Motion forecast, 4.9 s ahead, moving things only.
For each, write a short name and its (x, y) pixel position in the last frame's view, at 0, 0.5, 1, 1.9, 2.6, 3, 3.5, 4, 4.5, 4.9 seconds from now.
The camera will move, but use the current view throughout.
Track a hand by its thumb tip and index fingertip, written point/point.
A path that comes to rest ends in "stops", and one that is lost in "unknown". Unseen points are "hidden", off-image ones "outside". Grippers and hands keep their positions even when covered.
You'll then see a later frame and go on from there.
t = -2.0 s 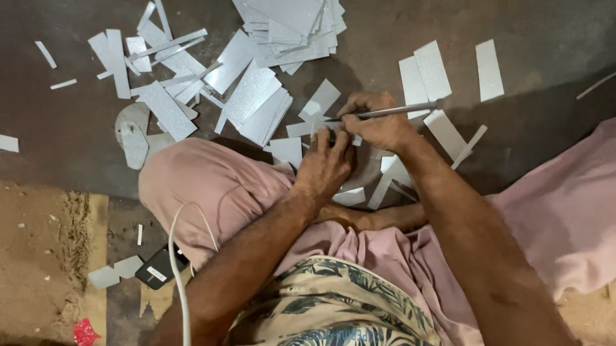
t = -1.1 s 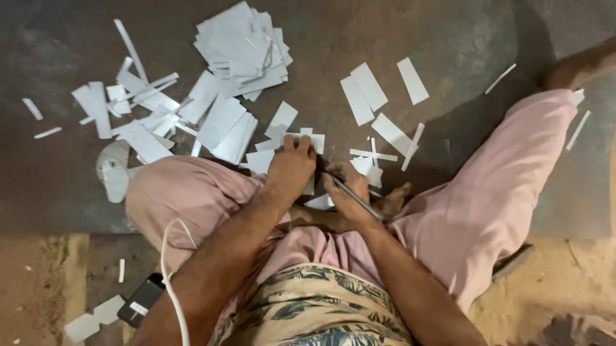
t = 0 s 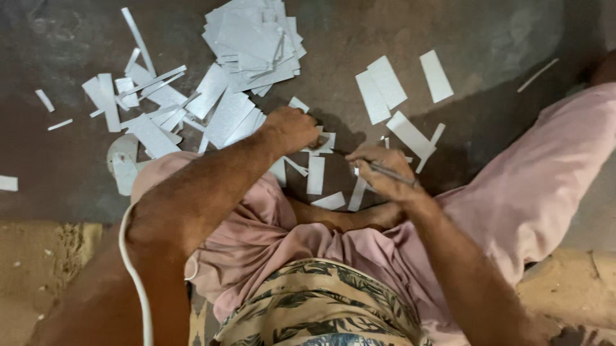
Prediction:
metal scriber: (383, 171) (380, 146) (314, 113) (347, 109) (366, 175) (364, 185) (338, 194) (344, 183) (392, 145) (362, 126)
small grey metal template: (321, 140) (324, 134) (318, 136) (307, 138) (308, 136) (315, 129) (312, 134) (314, 139) (317, 135) (307, 133)
silver sheet metal piece: (322, 143) (326, 136) (313, 144) (310, 141) (312, 137) (319, 132) (317, 137) (319, 139) (321, 138) (310, 136)
left hand: (307, 141)/(302, 138) (315, 150)/(314, 143) (324, 175)/(323, 158) (319, 171)/(317, 153) (311, 166)/(309, 149) (306, 154)/(306, 146) (311, 141)/(306, 132) (300, 137)/(297, 137) (310, 142)/(298, 136) (314, 166)/(310, 155)
right hand: (356, 164)/(351, 157) (348, 141)/(347, 136) (303, 141)/(299, 136) (315, 128)/(312, 125) (337, 147)/(339, 141) (338, 164)/(340, 156) (317, 181)/(312, 161) (323, 171)/(313, 161) (366, 140)/(358, 137) (331, 125)/(326, 121)

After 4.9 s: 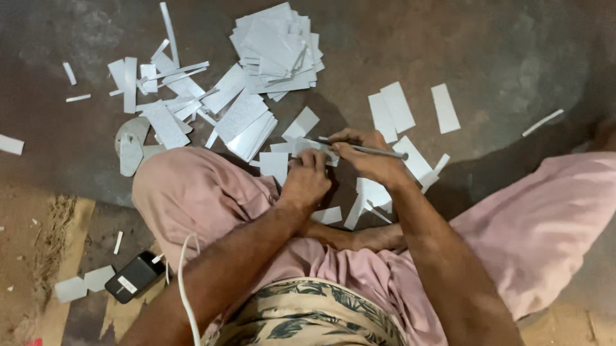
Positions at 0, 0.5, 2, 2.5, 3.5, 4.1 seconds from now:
metal scriber: (368, 150) (376, 153) (332, 147) (413, 113) (346, 131) (374, 132)
small grey metal template: (314, 150) (312, 153) (324, 159) (328, 154) (338, 141) (338, 143)
silver sheet metal piece: (316, 152) (316, 154) (323, 160) (384, 130) (396, 113) (396, 113)
silver sheet metal piece: (240, 115) (240, 115) (259, 126) (295, 130) (332, 138) (335, 142)
left hand: (315, 183)/(313, 171) (311, 188)/(313, 173) (256, 116)/(246, 110) (293, 112)/(288, 103) (322, 134)/(326, 128) (315, 135)/(317, 135)
right hand: (337, 145)/(333, 140) (350, 151)/(345, 149) (329, 171)/(341, 154) (393, 130)/(397, 124) (342, 144)/(350, 138) (356, 147)/(361, 146)

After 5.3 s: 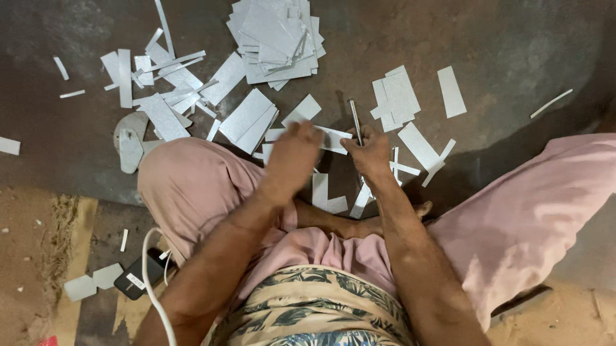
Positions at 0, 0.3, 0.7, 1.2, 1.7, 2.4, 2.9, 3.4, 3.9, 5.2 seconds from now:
metal scriber: (356, 125) (378, 112) (397, 144) (365, 113) (374, 137) (377, 176) (377, 185) (343, 192) (383, 168) (381, 124)
left hand: (307, 148)/(312, 135) (322, 161)/(323, 140) (324, 164)/(332, 137) (327, 167)/(331, 141) (323, 167)/(327, 142) (318, 155)/(324, 141) (313, 135)/(311, 136) (320, 143)/(313, 137) (310, 141)/(309, 141) (336, 165)/(331, 148)
right hand: (342, 141)/(349, 137) (369, 115)/(374, 128) (374, 131)/(376, 134) (326, 122)/(324, 121) (337, 133)/(337, 131) (352, 155)/(353, 151) (350, 163)/(349, 157) (320, 168)/(319, 156) (357, 159)/(350, 152) (345, 129)/(342, 125)

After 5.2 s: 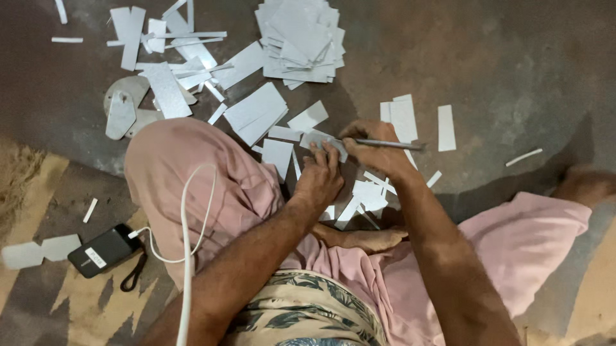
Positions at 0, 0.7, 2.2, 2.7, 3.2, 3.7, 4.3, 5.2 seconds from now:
metal scriber: (380, 144) (318, 109) (346, 100) (385, 170) (345, 201) (336, 212) (336, 201) (352, 132)
silver sheet metal piece: (253, 108) (253, 108) (253, 108) (253, 108) (253, 108) (253, 108) (253, 108) (272, 96)
left hand: (327, 175)/(326, 158) (329, 182)/(329, 172) (324, 180)/(321, 168) (321, 173)/(319, 162) (314, 175)/(315, 161) (321, 144)/(316, 136) (318, 150)/(309, 141) (271, 107)/(267, 75)
right hand: (346, 142)/(344, 137) (307, 135)/(306, 134) (312, 126)/(314, 127) (353, 152)/(352, 152) (338, 170)/(339, 165) (320, 201)/(325, 178) (323, 183)/(320, 168) (345, 148)/(358, 136)

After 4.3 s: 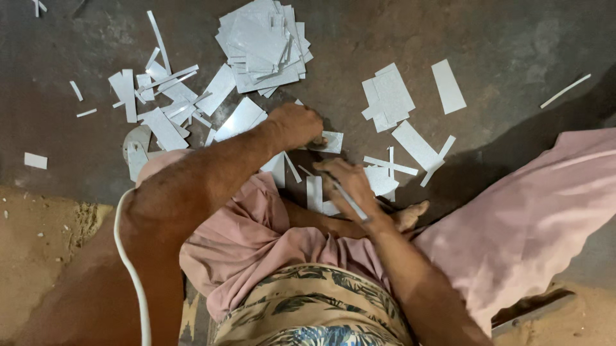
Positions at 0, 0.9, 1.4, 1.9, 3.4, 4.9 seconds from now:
metal scriber: (342, 192) (343, 119) (331, 129) (419, 86) (377, 122) (359, 136)
small grey metal template: (322, 141) (321, 135) (320, 143) (394, 96) (335, 131) (323, 147)
silver sheet metal piece: (325, 142) (321, 136) (320, 144) (395, 92) (403, 89) (403, 89)
silver sheet metal piece: (239, 120) (251, 107) (254, 102) (274, 101) (335, 131) (323, 147)
left hand: (319, 145)/(309, 138) (256, 118)/(243, 89) (254, 121)/(239, 102) (271, 101)/(267, 92) (316, 127)/(318, 121) (304, 145)/(302, 144)
right hand: (324, 177)/(317, 163) (340, 137)/(351, 121) (333, 154)/(342, 131) (406, 105)/(413, 103) (357, 138)/(363, 138) (343, 149)/(351, 146)

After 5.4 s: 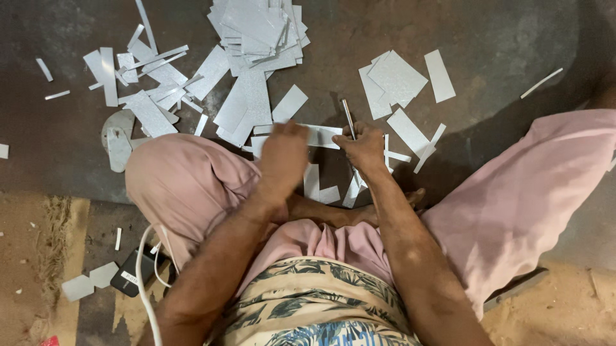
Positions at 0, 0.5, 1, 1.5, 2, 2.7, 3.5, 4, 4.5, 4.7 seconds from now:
metal scriber: (349, 123) (394, 119) (366, 110) (353, 116) (385, 172) (339, 188) (380, 161) (404, 131) (386, 154) (381, 156)
left hand: (301, 145)/(302, 135) (317, 161)/(324, 135) (323, 166)/(328, 137) (319, 169)/(326, 138) (318, 161)/(325, 137) (322, 140)/(312, 130) (310, 143)/(306, 141) (314, 141)/(307, 140) (309, 136)/(311, 138) (316, 150)/(315, 140)
right hand: (335, 139)/(343, 136) (382, 102)/(387, 106) (326, 117)/(324, 112) (319, 123)/(318, 123) (349, 148)/(349, 145) (323, 178)/(316, 163) (360, 160)/(350, 156) (372, 130)/(361, 128) (362, 147)/(356, 141) (359, 148)/(354, 142)

